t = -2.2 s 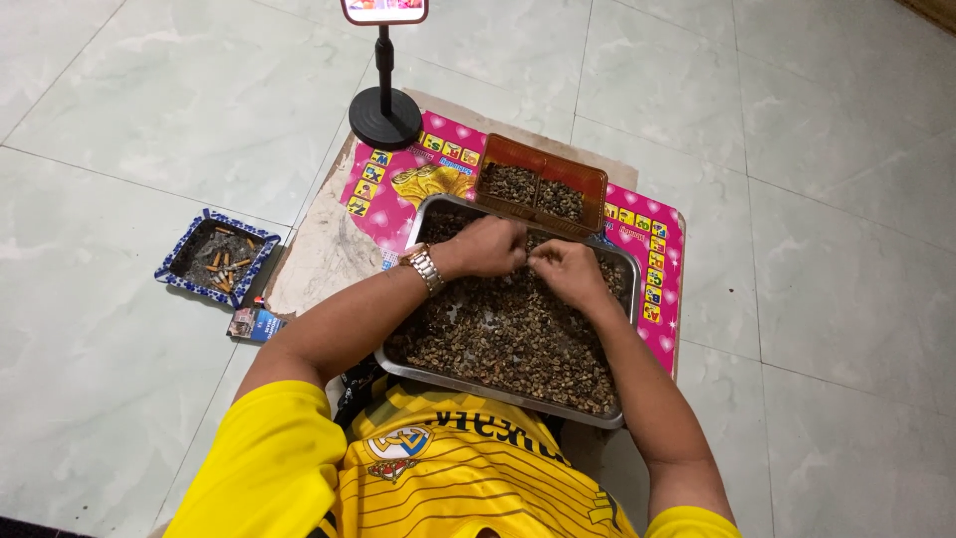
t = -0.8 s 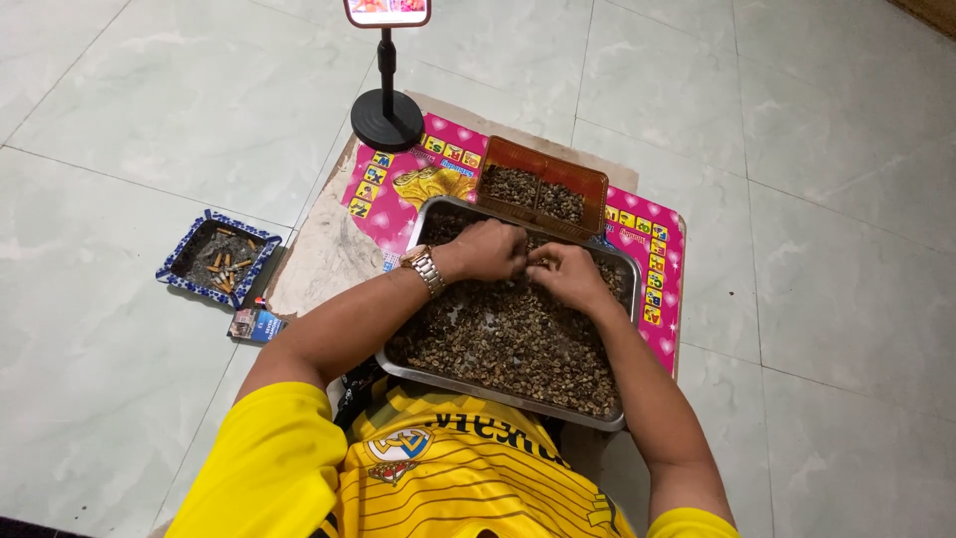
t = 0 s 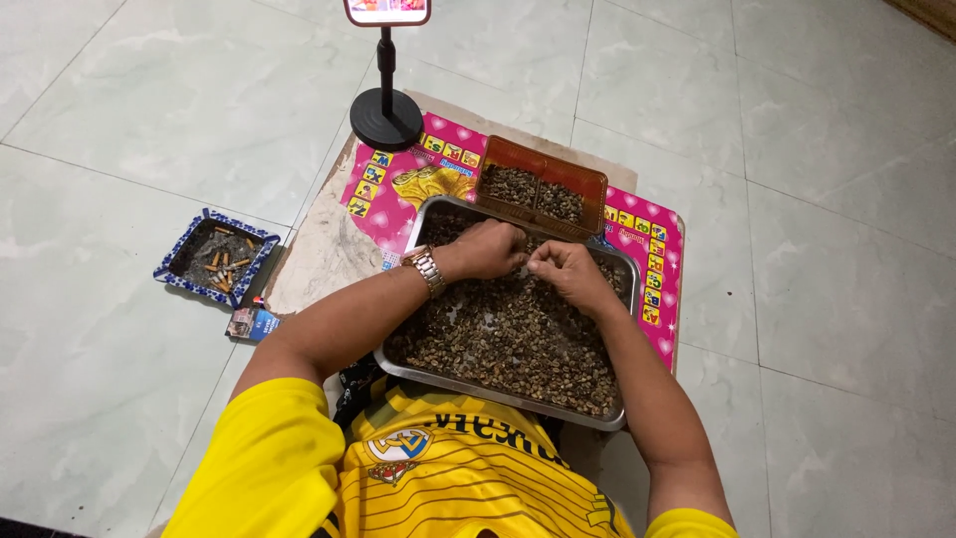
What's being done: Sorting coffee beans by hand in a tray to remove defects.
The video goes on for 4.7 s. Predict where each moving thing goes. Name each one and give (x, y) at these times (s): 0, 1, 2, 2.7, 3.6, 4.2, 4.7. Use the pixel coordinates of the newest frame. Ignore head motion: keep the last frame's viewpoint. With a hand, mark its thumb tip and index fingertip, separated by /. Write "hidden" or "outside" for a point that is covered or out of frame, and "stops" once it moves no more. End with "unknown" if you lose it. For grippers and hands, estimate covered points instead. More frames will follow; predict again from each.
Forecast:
small handful of coffee beans: (529, 263) hidden hidden (536, 262) (545, 264) (551, 266) (530, 269)
left hand: (521, 252)/(509, 261) (515, 281)/(510, 278) (507, 277)/(498, 281) (531, 251)/(527, 261) (508, 280)/(504, 280) (531, 249)/(515, 261) (526, 243)/(516, 260)
right hand: (528, 266)/(532, 269) (533, 288)/(528, 280) (539, 285)/(533, 274) (538, 267)/(537, 268) (527, 291)/(527, 288) (558, 260)/(552, 258) (529, 278)/(529, 279)

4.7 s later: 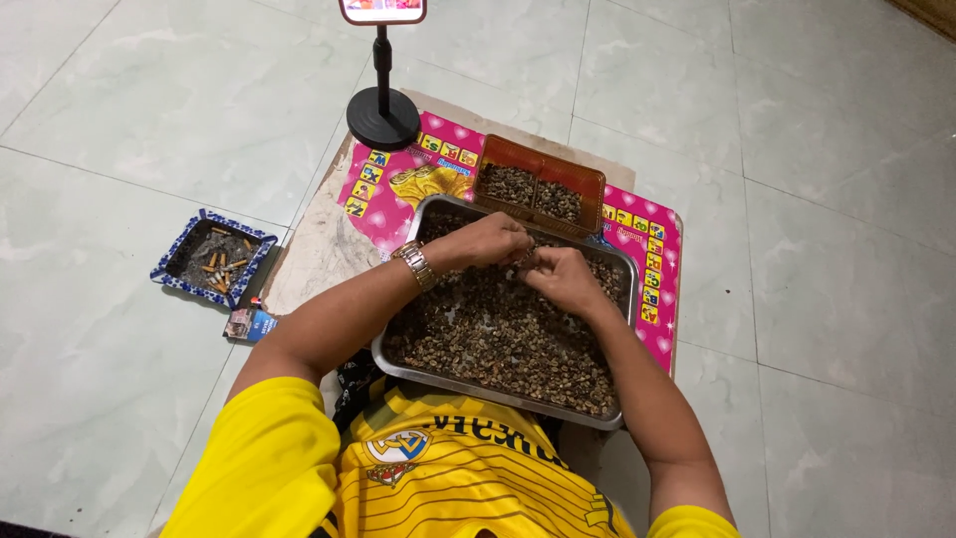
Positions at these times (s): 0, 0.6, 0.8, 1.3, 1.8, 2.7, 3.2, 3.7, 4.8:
left hand: (525, 243)/(515, 259) (574, 179)/(564, 177) (507, 260)/(506, 247) (488, 320)/(493, 310) (523, 268)/(519, 268) (502, 279)/(495, 280) (522, 258)/(524, 255) (502, 289)/(499, 283) (549, 206)/(536, 208)
right hand: (528, 278)/(528, 278) (578, 180)/(568, 180) (550, 273)/(559, 252) (530, 320)/(528, 312) (539, 270)/(530, 269) (528, 295)/(525, 282) (551, 264)/(544, 258) (527, 297)/(526, 288) (533, 278)/(542, 288)

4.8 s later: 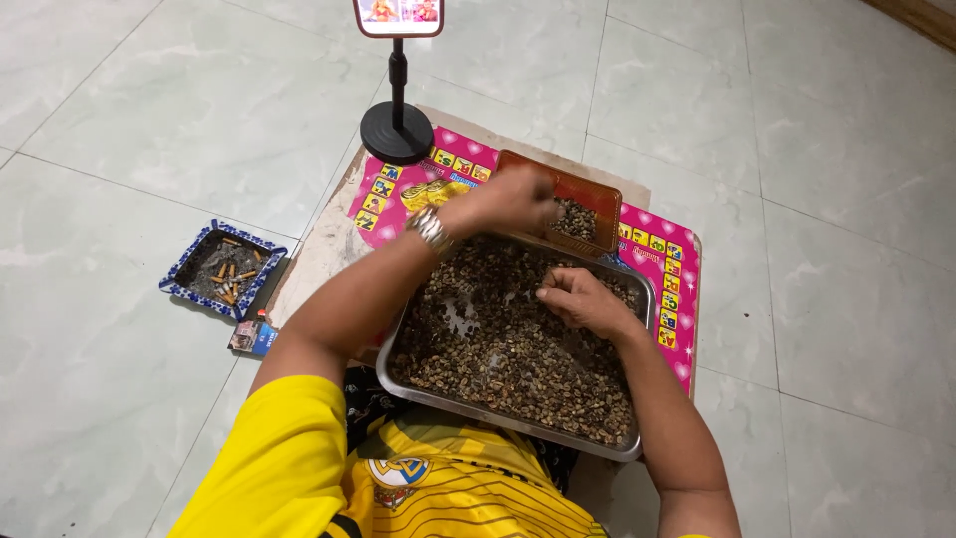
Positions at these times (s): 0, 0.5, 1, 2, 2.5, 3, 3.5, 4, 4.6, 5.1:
left hand: (558, 221)/(544, 222) (544, 250)/(541, 245) (512, 289)/(515, 273) (473, 151)/(477, 137) unknown
right hand: (540, 293)/(549, 303) (556, 282)/(556, 278) (571, 233)/(568, 204) (532, 315)/(527, 314) (531, 313)/(527, 316) (535, 300)/(537, 294) (534, 337)/(532, 322) (548, 288)/(545, 291) (537, 307)/(533, 282) (538, 309)/(539, 308)

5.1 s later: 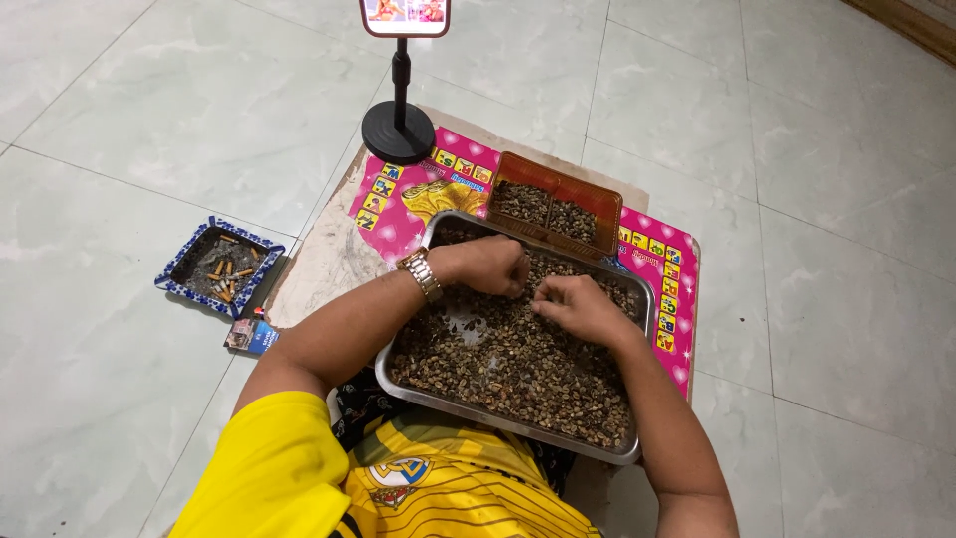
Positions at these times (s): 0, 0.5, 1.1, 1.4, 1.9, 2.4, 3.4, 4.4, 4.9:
left hand: (518, 290)/(514, 292) (527, 273)/(519, 278) (519, 292)/(511, 293) (526, 274)/(523, 269) (512, 303)/(510, 300) (523, 283)/(532, 280) (533, 273)/(521, 284) (533, 289)/(522, 293) (536, 273)/(524, 271)
right hand: (538, 310)/(539, 309) (559, 282)/(547, 280) (538, 312)/(538, 310) (561, 280)/(558, 277) (533, 322)/(537, 310) (563, 279)/(564, 282) (546, 299)/(547, 299) (537, 317)/(539, 314) (543, 305)/(539, 294)

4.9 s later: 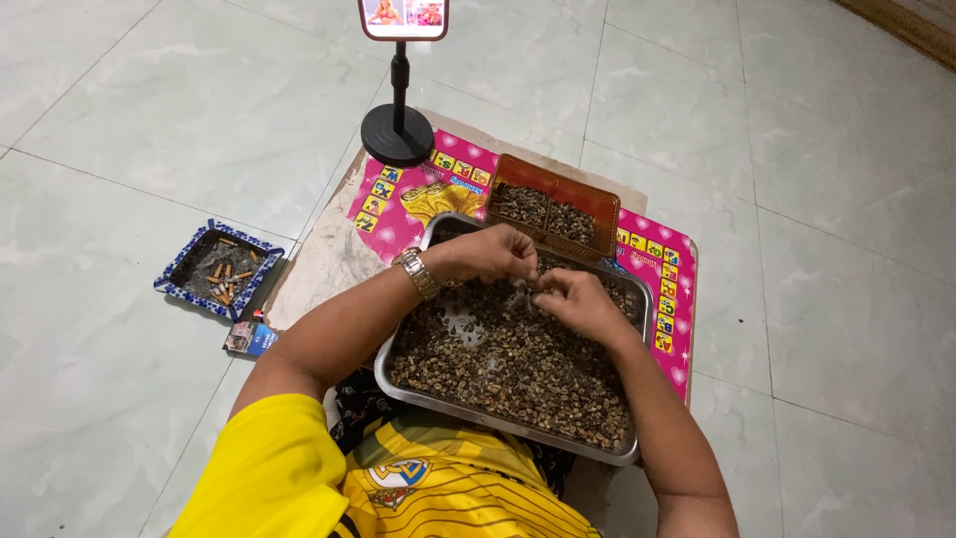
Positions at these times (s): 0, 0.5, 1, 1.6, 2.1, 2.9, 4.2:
small handful of coffee beans: (539, 294) (552, 297) (565, 300) (557, 300) (550, 300) hidden hidden
left hand: (535, 274)/(524, 272) (509, 301)/(494, 309) (509, 304)/(507, 306) (531, 287)/(520, 294) (509, 303)/(497, 310) (524, 328)/(507, 319) (466, 365)/(502, 341)
right hand: (542, 306)/(538, 295) (536, 323)/(537, 321) (565, 293)/(564, 295) (534, 320)/(533, 312) (552, 299)/(548, 305) (534, 314)/(532, 315) (532, 393)/(535, 347)

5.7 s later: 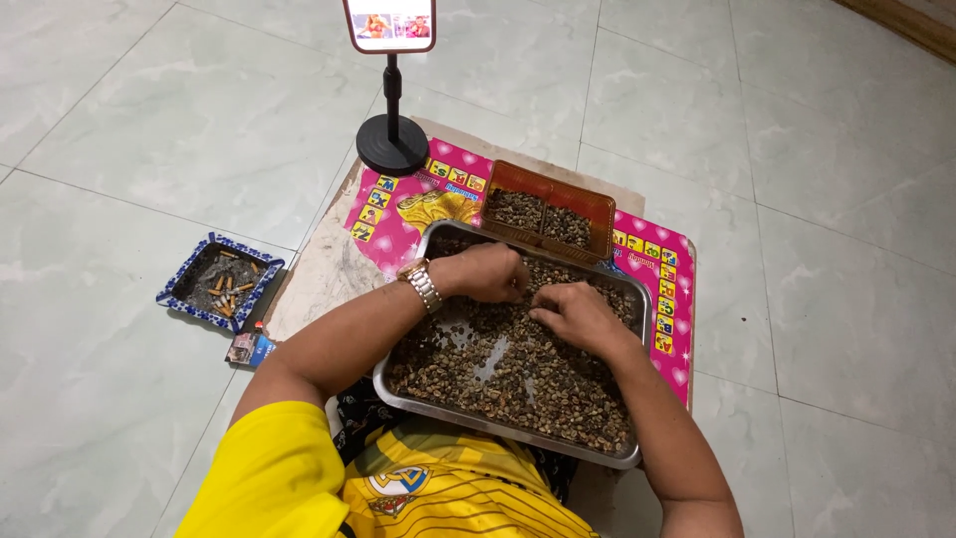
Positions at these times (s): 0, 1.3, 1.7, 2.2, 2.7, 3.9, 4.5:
left hand: (519, 296)/(519, 296) (516, 310)/(511, 302) (526, 278)/(516, 285) (551, 213)/(552, 194) (514, 316)/(505, 314) (504, 299)/(493, 290) (504, 309)/(494, 306)
right hand: (538, 315)/(537, 314) (537, 310)/(537, 308) (542, 313)/(547, 311) (531, 329)/(538, 305) (537, 308)/(537, 311) (576, 237)/(576, 234) (542, 329)/(541, 319)

